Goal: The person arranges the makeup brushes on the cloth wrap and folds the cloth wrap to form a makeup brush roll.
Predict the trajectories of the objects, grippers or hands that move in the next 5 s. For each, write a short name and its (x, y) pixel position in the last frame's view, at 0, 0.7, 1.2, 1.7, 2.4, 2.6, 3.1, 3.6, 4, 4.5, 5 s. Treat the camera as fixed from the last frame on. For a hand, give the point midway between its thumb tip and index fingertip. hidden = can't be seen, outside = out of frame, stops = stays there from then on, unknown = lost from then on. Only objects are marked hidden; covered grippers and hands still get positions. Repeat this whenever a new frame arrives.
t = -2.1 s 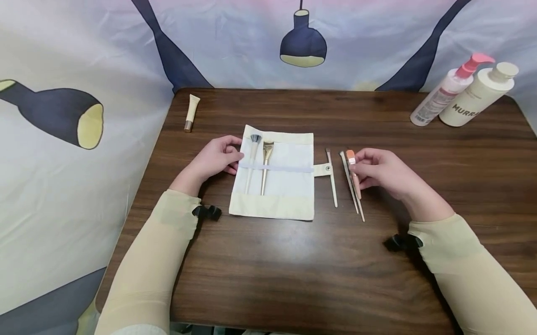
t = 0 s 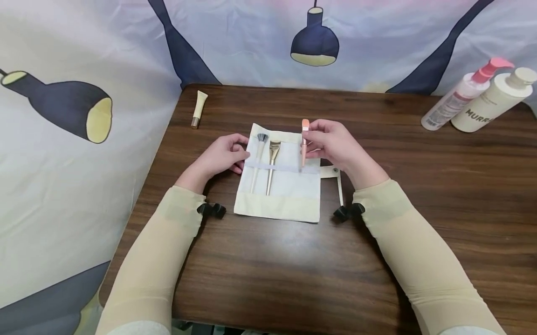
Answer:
small orange makeup brush: (304, 144) (290, 144) (290, 147) (289, 147) (287, 160) (286, 164) (285, 168) stops
right hand: (297, 133) (284, 131) (284, 136) (284, 137) (282, 150) (282, 155) (282, 158) (291, 150) (310, 146) (334, 157) (350, 169)

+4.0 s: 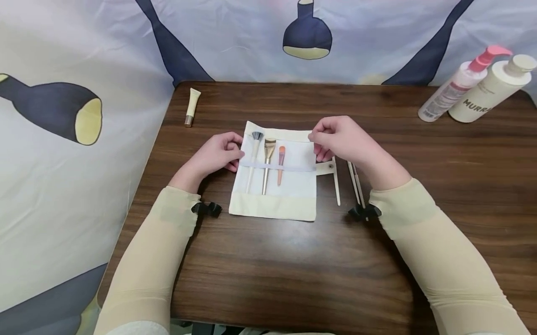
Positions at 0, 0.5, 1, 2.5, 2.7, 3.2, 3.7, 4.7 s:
right hand: (304, 142) (329, 153) (345, 164) (355, 177) (356, 177) (356, 177) (356, 176) (355, 168)

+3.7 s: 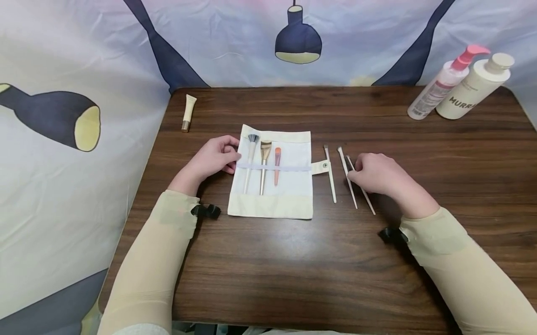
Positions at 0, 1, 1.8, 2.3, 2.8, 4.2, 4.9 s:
thin dark-tipped makeup brush: (361, 186) (357, 180) (349, 175) (336, 174) (324, 164) (300, 154) (294, 149)
right hand: (349, 174) (349, 166) (340, 159) (328, 162) (318, 152) (294, 142) (288, 138)

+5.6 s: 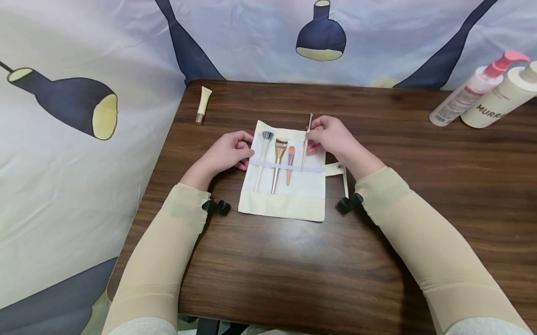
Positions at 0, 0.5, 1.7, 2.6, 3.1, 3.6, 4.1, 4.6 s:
thin dark-tipped makeup brush: (306, 142) (306, 140) (302, 154) (300, 166) stops
right hand: (301, 131) (301, 128) (297, 138) (301, 156) (299, 158) (300, 153) (320, 147) (327, 148)

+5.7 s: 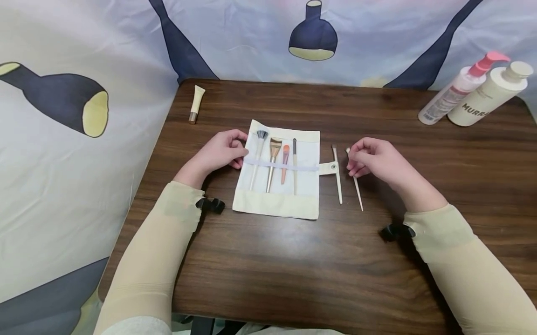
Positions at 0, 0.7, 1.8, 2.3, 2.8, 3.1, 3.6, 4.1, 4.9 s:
slim white makeup brush: (355, 180) (355, 180) (360, 178) (362, 177) (366, 182) (370, 182) (368, 176) (361, 170) (347, 164)
right hand: (344, 156) (356, 167) (351, 171) (351, 174) (354, 171) (356, 169) (357, 161) (350, 154) (339, 150)

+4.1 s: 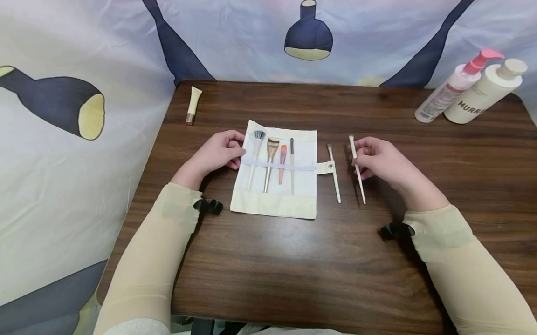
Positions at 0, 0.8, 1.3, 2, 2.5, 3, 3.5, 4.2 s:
slim white makeup brush: (357, 169) (344, 163) (329, 156) (313, 143) (314, 135) (309, 139) (303, 151) (301, 163)
right hand: (346, 153) (335, 149) (322, 140) (308, 131) (312, 124) (306, 127) (299, 136) (296, 151)

